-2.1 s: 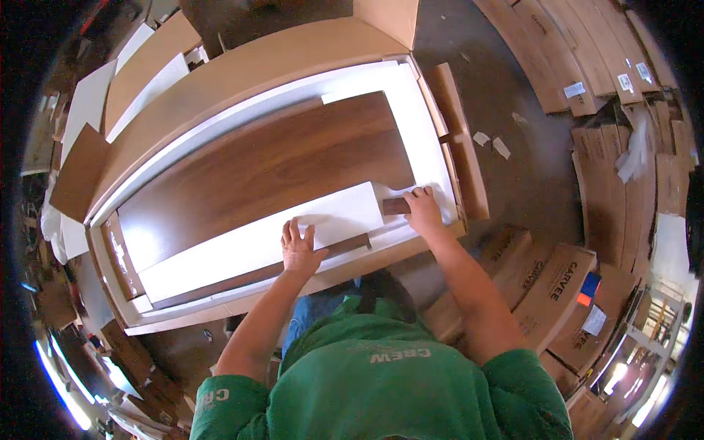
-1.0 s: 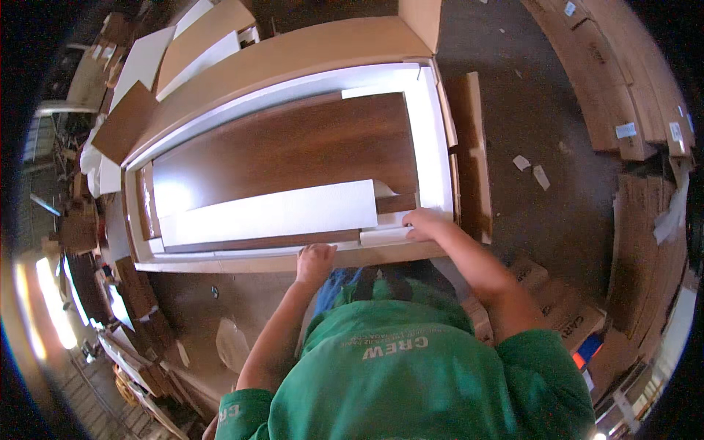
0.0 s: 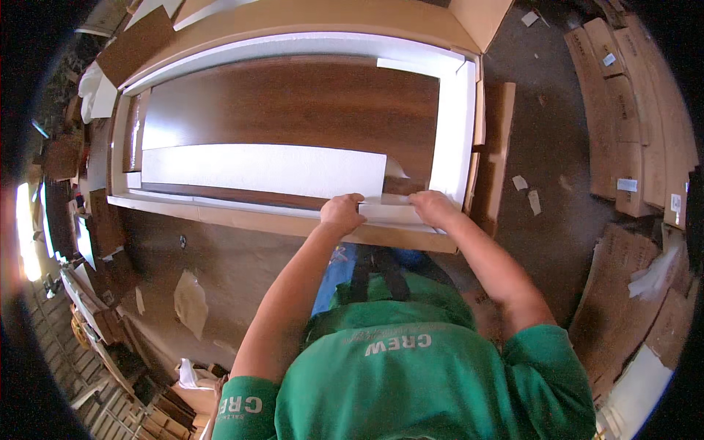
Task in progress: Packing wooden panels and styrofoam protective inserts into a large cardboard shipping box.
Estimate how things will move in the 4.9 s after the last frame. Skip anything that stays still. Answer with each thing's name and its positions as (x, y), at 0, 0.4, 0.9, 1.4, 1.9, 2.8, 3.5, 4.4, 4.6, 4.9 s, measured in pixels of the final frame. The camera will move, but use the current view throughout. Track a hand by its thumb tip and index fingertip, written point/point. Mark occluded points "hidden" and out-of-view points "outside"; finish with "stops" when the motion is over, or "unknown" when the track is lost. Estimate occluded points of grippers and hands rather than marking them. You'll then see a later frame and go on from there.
small white styrofoam block: (391, 213) (392, 214) (387, 217) (387, 213) (390, 218) (410, 213) hidden hidden hidden hidden
left hand: (363, 217)/(362, 204) (365, 208)/(358, 204) (360, 223)/(357, 217) (362, 218)/(357, 215) (364, 213)/(366, 179) (267, 193)/(253, 182) (247, 195)/(238, 189) (263, 327)/(254, 336) (264, 322)/(262, 325) (265, 357)/(264, 359)
right hand: (418, 208)/(412, 203) (415, 225)/(409, 208) (415, 230)/(411, 212) (414, 217)/(411, 203) (411, 222)/(419, 215) (417, 188)/(420, 173) (349, 165)/(342, 134) (361, 132)/(362, 112) (355, 141)/(352, 122) (239, 171)/(228, 152)

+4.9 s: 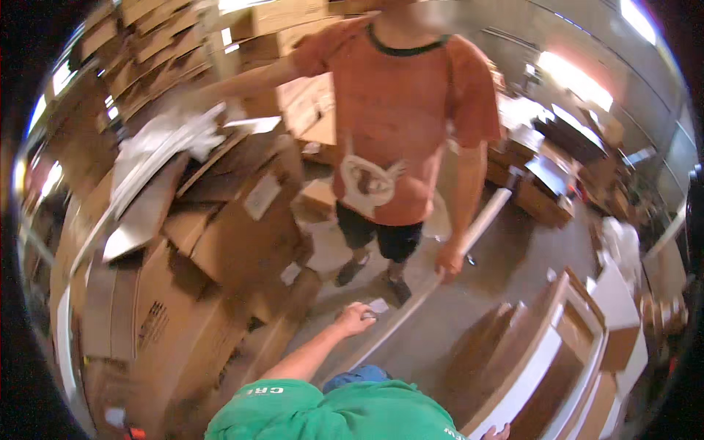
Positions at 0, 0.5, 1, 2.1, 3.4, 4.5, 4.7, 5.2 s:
wide rectangular styrofoam sheet: hidden (156, 125) (156, 125) (150, 182) hidden (551, 392) (579, 402) (572, 334)
left hand: (373, 322)/(368, 309) (276, 289)/(271, 285) (236, 351)/(232, 346) (128, 203)/(118, 200) (162, 193)/(157, 178) (490, 412)/(516, 400) (521, 369)/(537, 358) (541, 333)/(546, 328)
right hand: (492, 426)/(507, 424) (468, 340)/(474, 329) (456, 359)/(454, 354) (399, 359)/(404, 350) (407, 391)/(410, 388) (532, 419)/(531, 416) (568, 425)/(562, 428) (572, 354)/(567, 358)

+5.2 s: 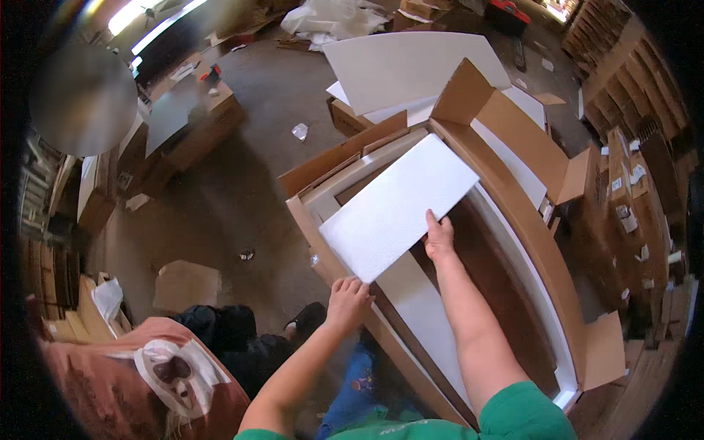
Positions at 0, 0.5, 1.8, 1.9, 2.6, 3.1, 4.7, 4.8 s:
left hand: (372, 298)/(368, 287) (362, 270)/(362, 247) (353, 273)/(351, 260) (352, 281)/(347, 271) outside outside unknown
right hand: (431, 211)/(431, 213) (407, 212)/(410, 220) (447, 370)/(455, 356) (455, 384)/(463, 371) (420, 433)/(414, 424) outside unknown

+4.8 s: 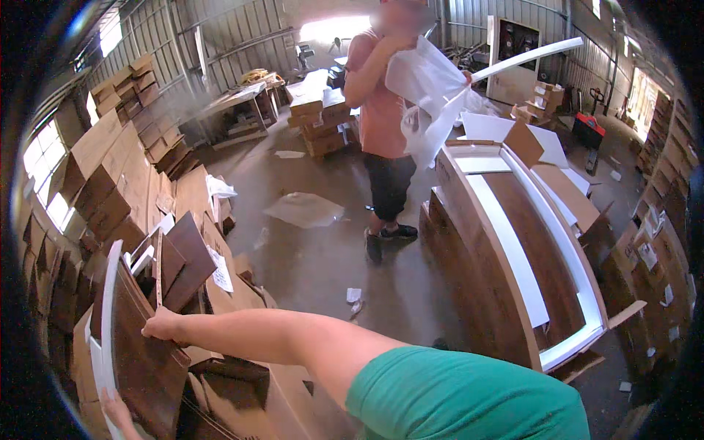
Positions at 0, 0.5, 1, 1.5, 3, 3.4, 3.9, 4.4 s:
long narrow styrofoam strip: (108, 330) (108, 379) (108, 379) (108, 379) (108, 379) (108, 379) hidden hidden
dark brown wooden panel: (145, 357) (147, 369) (226, 378) (225, 388) (406, 206) (455, 249) (484, 280) (496, 325)
dark brown wooden panel: hidden (151, 369) (230, 380) (228, 389) (400, 209) (453, 249) (485, 281) (501, 324)
left hand: (113, 392)/(102, 386) (134, 415)/(131, 416) (137, 397)/(139, 407) (129, 389)/(141, 392) (156, 192)/(173, 184) (273, 224)/(276, 227) (363, 258)/(358, 259) (413, 294)/(403, 302)
right hand: (145, 334)/(150, 325) (161, 351)/(159, 351) (251, 338)/(242, 349) (356, 362)/(341, 366) (508, 212)/(495, 209) (543, 244)/(537, 235) (559, 258)/(557, 267) (573, 310)/(567, 327)

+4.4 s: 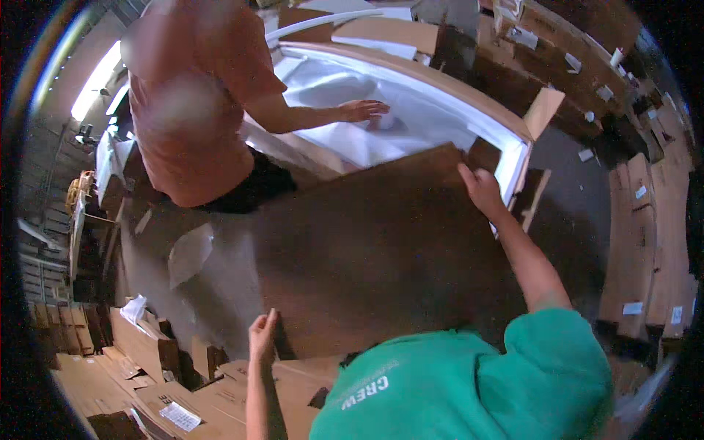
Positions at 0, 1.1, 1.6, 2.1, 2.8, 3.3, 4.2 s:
dark brown wooden panel: (380, 258) (369, 133) (323, 96) (298, 88) (305, 85) (324, 95) (332, 82)
dark brown wooden panel: (382, 258) (374, 140) (331, 104) (305, 96) (315, 97) (332, 105) (388, 104)
left hand: (275, 310)/(278, 320) (275, 133)/(275, 145) (265, 97)/(263, 107) (256, 90)/(252, 101) (265, 89)/(260, 103) (276, 97)/(268, 109) (357, 115)/(364, 110)
right hand: (463, 166)/(471, 184) (475, 143)/(482, 156) (417, 118)/(430, 133) (373, 101)/(386, 115) (395, 108)/(399, 120) (404, 115)/(412, 130) (385, 106)/(379, 114)

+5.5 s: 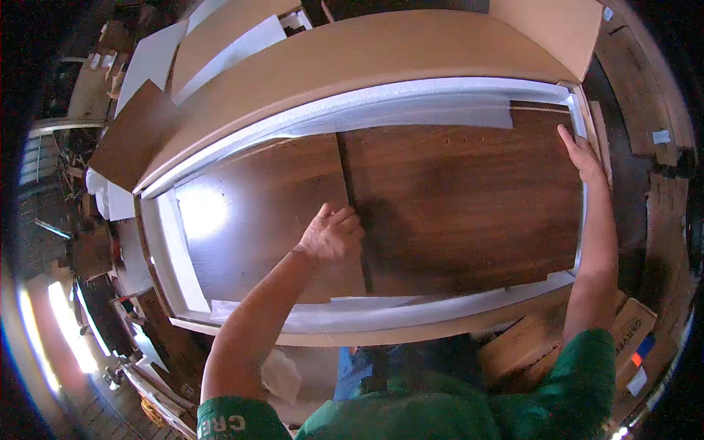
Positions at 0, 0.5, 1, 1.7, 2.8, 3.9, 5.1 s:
dark brown wooden panel: (468, 207) (471, 201) (461, 206) (508, 217) (582, 206) (483, 274) (439, 350)
left hand: (352, 242)/(351, 235) (354, 239)/(352, 234) (349, 238)/(351, 234) (352, 235)/(351, 228) (421, 382)/(413, 300) (525, 254)/(513, 179) (150, 273)/(199, 295)
right hand: (559, 128)/(569, 135) (570, 117)/(581, 121) (573, 132)/(566, 139) (639, 117)/(631, 115) unknown

